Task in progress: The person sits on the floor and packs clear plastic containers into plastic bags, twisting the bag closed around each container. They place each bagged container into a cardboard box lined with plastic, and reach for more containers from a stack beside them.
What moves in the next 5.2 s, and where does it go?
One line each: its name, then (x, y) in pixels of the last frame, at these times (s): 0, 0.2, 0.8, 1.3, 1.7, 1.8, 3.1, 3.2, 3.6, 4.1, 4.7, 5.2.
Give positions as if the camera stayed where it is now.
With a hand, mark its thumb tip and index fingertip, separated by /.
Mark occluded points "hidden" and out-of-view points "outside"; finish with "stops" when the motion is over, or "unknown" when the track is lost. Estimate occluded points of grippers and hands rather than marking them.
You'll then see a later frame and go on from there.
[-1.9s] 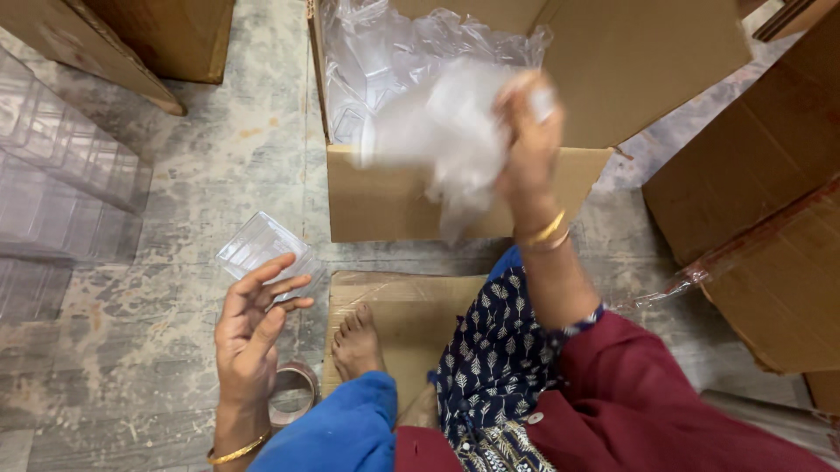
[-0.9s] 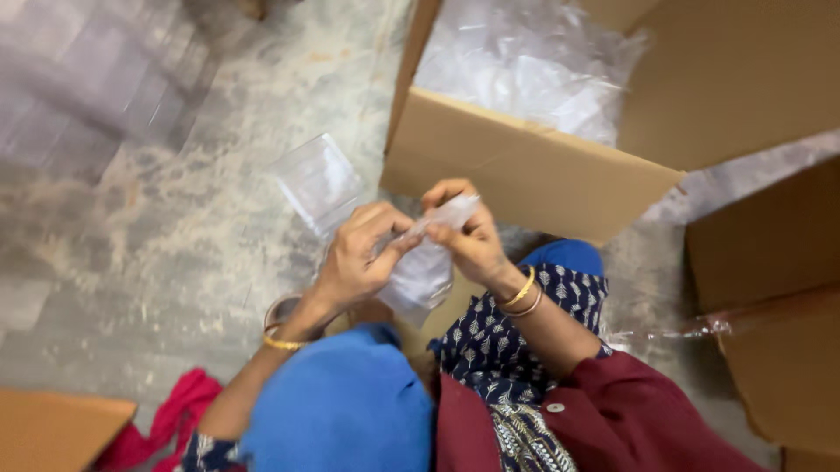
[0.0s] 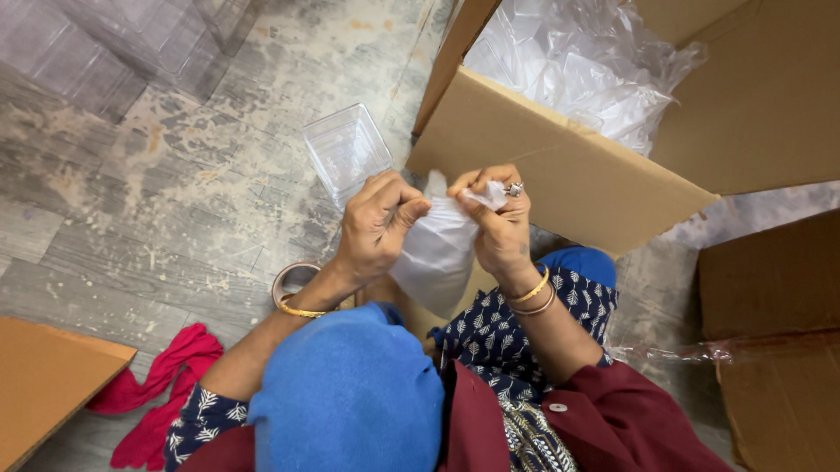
bunch of clear plastic bags: (437, 249) (441, 248) (421, 279) (383, 264) (349, 220) (343, 212) (536, 194) (610, 151) (631, 143) (610, 151) (438, 239) (441, 247)
clear plastic container: (346, 148) (346, 148) (346, 148) (346, 148) (346, 148) (347, 166) (511, 169) (598, 121) (597, 96) (597, 96) hidden hidden
left hand: (429, 202)/(418, 207) (434, 211)/(421, 211) (408, 251)/(403, 248) (322, 211)/(307, 200) (283, 188)/(273, 179) (279, 183)/(273, 180) (383, 256)/(390, 199) (387, 251)/(394, 200) (388, 242)/(398, 213) (414, 218)/(422, 192) (430, 210)/(419, 209) (436, 218)/(431, 202)
right hand: (464, 201)/(479, 191) (461, 199)/(480, 183) (436, 206)/(427, 218) (413, 199)/(420, 207) (370, 170)/(366, 168) (368, 170)/(366, 170) (578, 166)/(568, 178) (692, 111)/(670, 129) (624, 100)/(673, 70) (608, 150)/(662, 112) (465, 204)/(479, 194) (461, 202)/(479, 191)

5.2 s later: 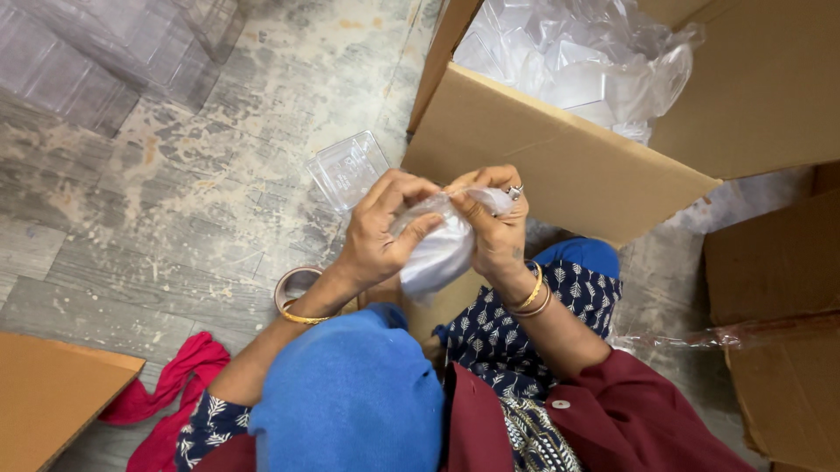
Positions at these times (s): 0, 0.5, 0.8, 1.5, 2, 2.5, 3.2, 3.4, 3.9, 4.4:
bunch of clear plastic bags: (440, 245) (432, 259) (410, 263) (414, 254) (407, 250) (386, 233) (420, 279) (415, 274) (469, 259) (565, 129)
clear plastic container: (349, 169) (349, 169) (349, 169) (349, 169) (349, 169) (349, 169) (396, 262) (394, 262) (456, 245) (581, 53)
left hand: (432, 217)/(427, 200) (444, 238)/(437, 225) (394, 205)/(401, 213) (364, 184)/(380, 200) (343, 203)/(344, 201) (325, 188)/(308, 180) (353, 241)/(355, 232) (355, 233)/(348, 221) (382, 240)/(400, 213) (350, 210)/(358, 192)
right hand: (458, 198)/(475, 187) (457, 191)/(450, 210) (444, 199)/(427, 212) (438, 198)/(436, 203) (456, 191)/(460, 208) (397, 170)/(396, 170) (419, 237)/(411, 235) (412, 251)/(405, 239) (500, 177)/(496, 179) (639, 63)/(640, 62)

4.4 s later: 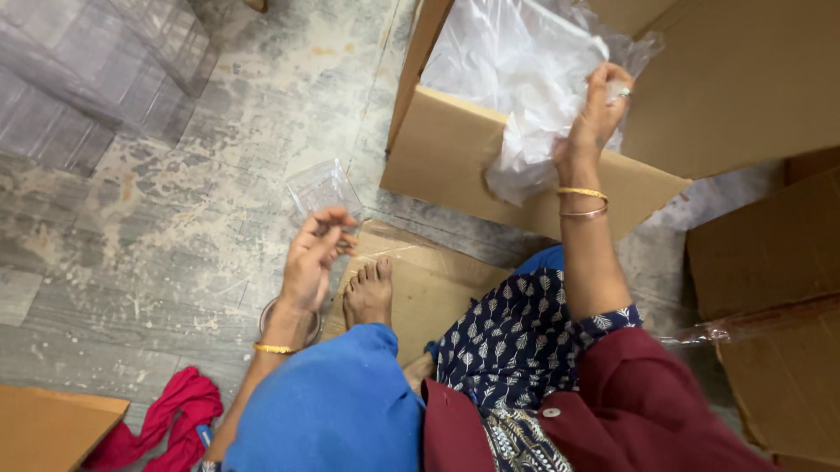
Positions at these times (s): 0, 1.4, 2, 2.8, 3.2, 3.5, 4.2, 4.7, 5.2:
bunch of clear plastic bags: (538, 138) (417, 271) (415, 274) (409, 285) (401, 286) (400, 275) (374, 265) (406, 289) (437, 275)
clear plastic container: (322, 193) (322, 193) (322, 193) (322, 193) (322, 193) (322, 193) (322, 193) (373, 271) (431, 256)
left hand: (333, 231)/(340, 213) (408, 233)/(400, 226) (404, 231)/(400, 227) (386, 235)/(396, 243) (345, 235)/(341, 235) (336, 236)/(327, 226) (319, 230)/(317, 231) (348, 252)/(354, 246) (365, 269)/(380, 243)
right hand: (601, 71)/(603, 70) (427, 226)/(436, 216) (421, 225)/(443, 215) (424, 215)/(419, 227) (424, 218)/(438, 230) (412, 215)/(425, 216) (389, 210)/(388, 226) (391, 249)/(393, 253) (440, 197)/(441, 209)

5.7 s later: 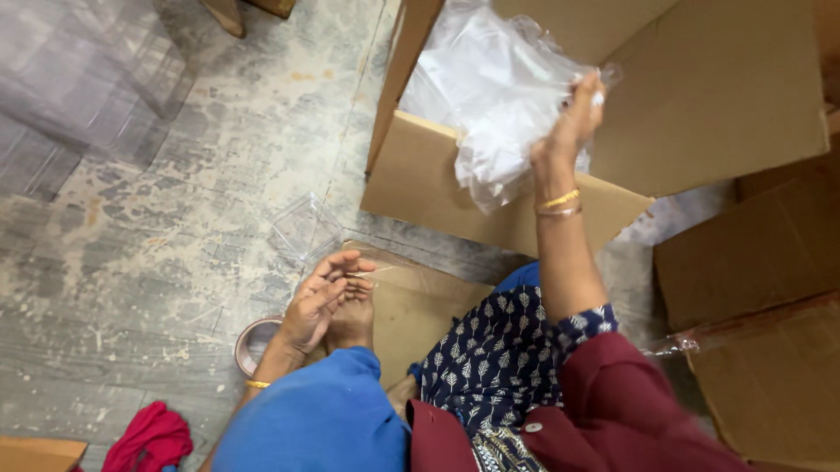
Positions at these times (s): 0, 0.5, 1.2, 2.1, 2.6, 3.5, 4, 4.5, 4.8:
bunch of clear plastic bags: (505, 151) (418, 229) (384, 300) (384, 286) (377, 298) (377, 306) (375, 292) (361, 255) (367, 261)
left hand: (341, 282)/(356, 255) (355, 265)/(351, 230) (368, 264)/(362, 261) (370, 264)/(366, 264) (364, 275)/(369, 274) (340, 258)/(351, 267) (319, 254)/(322, 265) (299, 239)/(282, 230) (286, 232)/(274, 224)
right hand: (597, 73)/(584, 80) (462, 220)/(469, 194) (394, 251)/(394, 240) (394, 245)/(396, 249) (391, 238)/(390, 253) (397, 235)/(390, 252) (397, 236)/(413, 256) (357, 219)/(365, 217) (345, 214)/(347, 211)

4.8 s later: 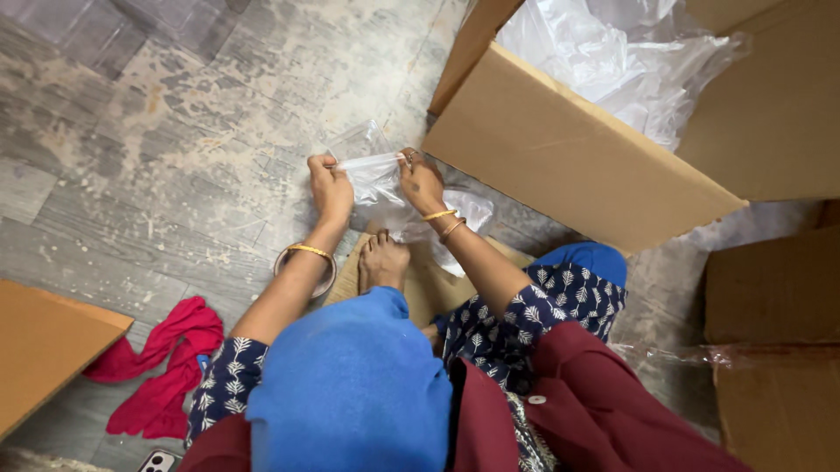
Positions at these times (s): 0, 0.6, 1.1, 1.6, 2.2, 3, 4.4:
bunch of clear plastic bags: (409, 207) (415, 258) (430, 259) (490, 215) (649, 169) (586, 224) (583, 312)
clear plastic container: (360, 153) (393, 239) (410, 242) (487, 202) hidden hidden hidden
left hand: (335, 160)/(325, 149) (356, 210)/(355, 204) (369, 217)/(383, 217) (389, 219)/(407, 196) (375, 201)/(391, 184) (360, 155)/(367, 146) (530, 127)/(564, 90)
right hand: (396, 153)/(398, 150) (412, 206)/(413, 213) (421, 203)/(420, 215) (521, 185)/(520, 203) (760, 139)/(762, 143) (637, 188)/(647, 189) (566, 319)/(580, 312)

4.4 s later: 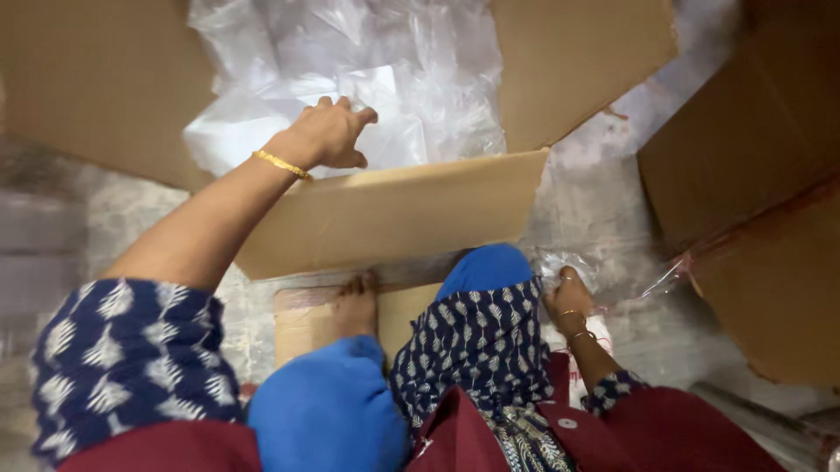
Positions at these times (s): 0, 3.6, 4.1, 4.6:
bunch of clear plastic bags: (562, 269) (565, 289) (563, 285) (558, 282)
right hand: (550, 285)/(560, 270) (548, 313)/(562, 299) (550, 310)/(558, 296) (550, 303)/(553, 287)

